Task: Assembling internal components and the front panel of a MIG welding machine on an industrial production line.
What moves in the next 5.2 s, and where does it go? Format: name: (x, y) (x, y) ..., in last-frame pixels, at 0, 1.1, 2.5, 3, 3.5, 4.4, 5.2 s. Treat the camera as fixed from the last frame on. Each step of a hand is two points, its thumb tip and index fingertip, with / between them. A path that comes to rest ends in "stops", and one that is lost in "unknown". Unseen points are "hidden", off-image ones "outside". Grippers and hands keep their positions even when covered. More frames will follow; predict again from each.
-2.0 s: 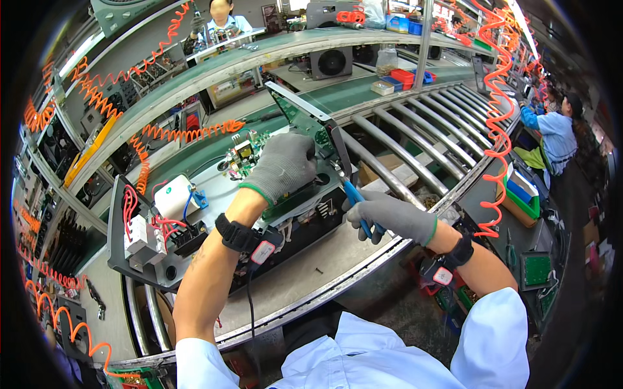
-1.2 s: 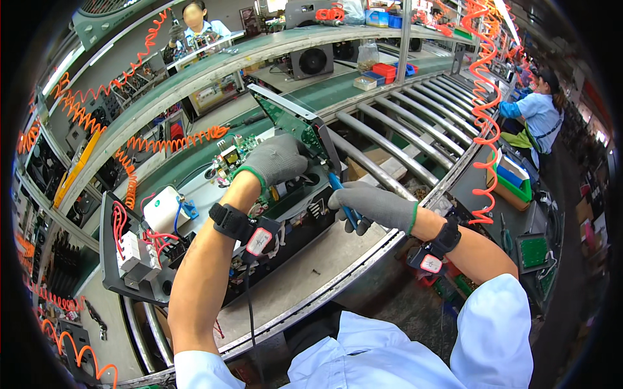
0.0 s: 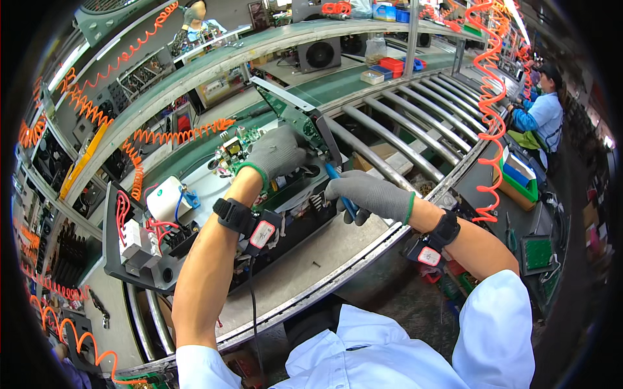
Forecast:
blue-handled cutting pliers: (337, 179) (325, 178) (342, 141) (332, 133) (340, 135) (340, 132) (335, 138)
right hand: (328, 191)/(336, 200) (318, 186)/(323, 195) (341, 167)/(328, 142) (323, 153)/(339, 125) (314, 151)/(339, 128) (315, 148)/(342, 132) (320, 154)/(335, 133)

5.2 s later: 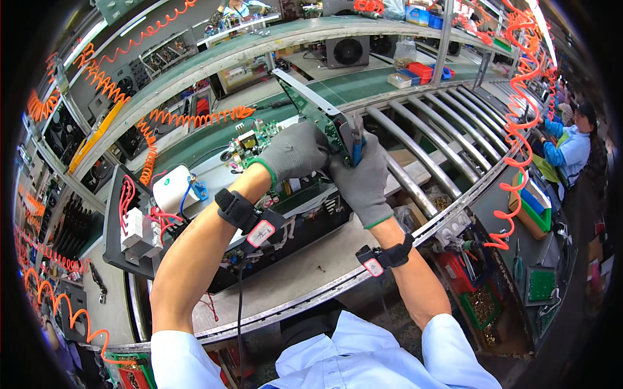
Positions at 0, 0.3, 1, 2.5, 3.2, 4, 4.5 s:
blue-handled cutting pliers: (357, 144) (356, 148) (355, 146) (353, 253) stops
left hand: (320, 156)/(323, 151) (324, 152)/(320, 150) (320, 147)/(311, 146) (322, 158)/(313, 149) (294, 169)/(292, 145) (318, 278)/(313, 270) (250, 294)/(235, 288)
right hand: (339, 158)/(358, 138) (342, 162)/(353, 139) (342, 160)/(353, 139) (353, 192)/(354, 179) (384, 218)/(390, 201) (366, 254)/(366, 242) (387, 228)/(391, 212)

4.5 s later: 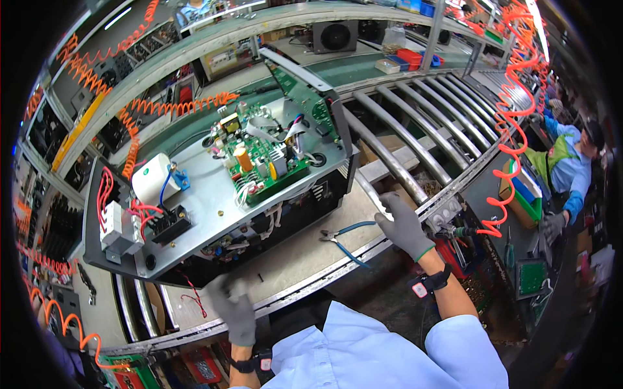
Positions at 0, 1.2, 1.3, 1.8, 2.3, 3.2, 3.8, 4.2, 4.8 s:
gray control panel with green circuit board: (307, 95) (307, 95) (307, 95) (307, 95) (319, 105) (312, 105) (314, 107) (308, 108) (308, 108)
pneumatic screwdriver: (452, 230) (452, 230) (452, 230) (464, 229) (436, 144) (401, 131) (395, 134) (406, 134) (379, 89)
left hand: (238, 287)/(223, 282) (142, 272)/(125, 264) (134, 275)/(114, 276) (286, 191)/(293, 172) (310, 162)/(315, 143) (316, 165)/(318, 151) (318, 164)/(320, 156) (342, 172)/(351, 155) (267, 124)/(282, 121)
right hand: (378, 215)/(382, 198) (425, 245)/(427, 245) (435, 246)/(442, 240) (459, 229)/(465, 222) (444, 126)/(440, 122) (409, 114)/(404, 111) (400, 117)/(398, 115) (412, 115)/(408, 114) (387, 72)/(385, 75)

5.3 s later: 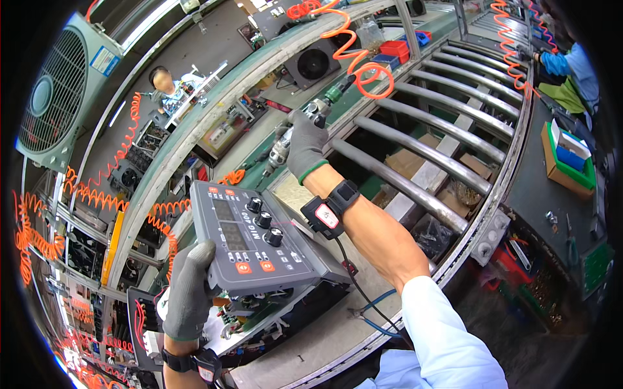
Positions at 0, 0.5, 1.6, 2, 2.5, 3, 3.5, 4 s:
gray control panel with green circuit board: (248, 236) (249, 238) (246, 242) (245, 243) (242, 243) (241, 244) (241, 247) (234, 255)
pneumatic screwdriver: (296, 132) (297, 135) (294, 136) (294, 138) (296, 139) (292, 138) (291, 143) (284, 143)
left hand: (204, 244)/(226, 249) (198, 244)/(219, 239) (194, 246)/(213, 242) (196, 256)/(204, 242) (206, 271)/(200, 247) (194, 258)/(195, 238) (191, 251)/(205, 242) (187, 258)/(205, 249)
right hand: (292, 114)/(295, 117) (296, 116)/(297, 116) (290, 117)/(293, 119) (291, 115)/(294, 118) (291, 116)/(294, 119) (287, 117)/(291, 119) (286, 120)/(288, 123) (280, 123)/(282, 125)

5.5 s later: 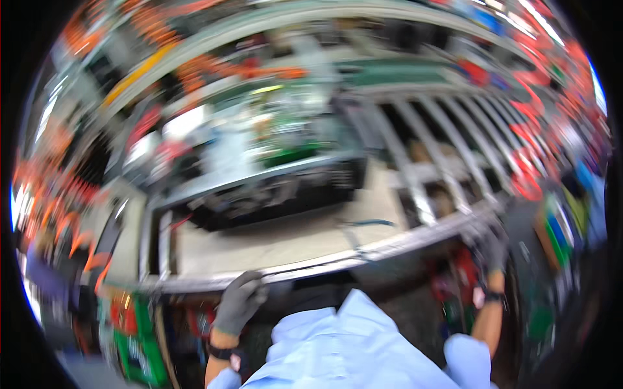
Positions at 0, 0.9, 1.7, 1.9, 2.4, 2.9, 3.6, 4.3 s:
gray control panel with green circuit board: (352, 122) (352, 122) (352, 122) (350, 77) (387, 69) (392, 185) (243, 216) (269, 230)
left hand: (256, 286)/(262, 277) (137, 335)/(138, 332) (118, 322)/(103, 309) (115, 317)/(105, 308) (120, 319)/(111, 314) (257, 260)/(268, 231) (178, 226)/(205, 199) (216, 224)/(246, 205)
right hand: (488, 228)/(484, 223) (475, 246)/(476, 241) (354, 59)/(353, 65) (324, 44)/(321, 61) (351, 3)/(336, 26) (414, 128)/(430, 124) (204, 301)/(197, 293) (331, 226)/(325, 204)

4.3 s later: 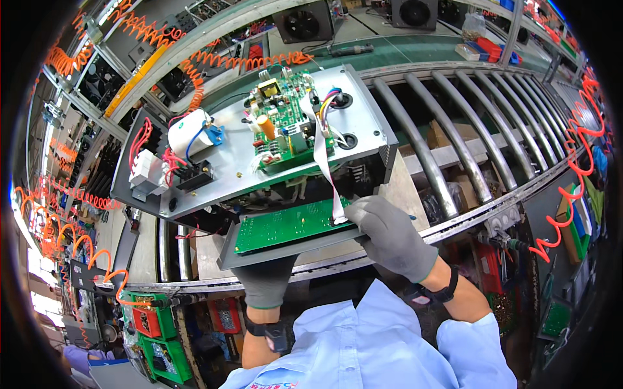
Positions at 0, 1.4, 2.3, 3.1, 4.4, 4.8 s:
gray control panel with green circuit board: (290, 231) (294, 228) (300, 224) (306, 223) stops
white ribbon cable: (322, 160) (329, 157) (332, 155) (334, 148) stops
left hand: (234, 235)/(264, 211) (255, 240)/(262, 222) (264, 237)/(268, 233) (269, 236)/(274, 231) (287, 249)/(271, 230) (296, 245)/(279, 234)
right hand: (356, 231)/(349, 211) (349, 226)/(365, 213) (353, 223)/(347, 209) (353, 211)/(353, 205) stops

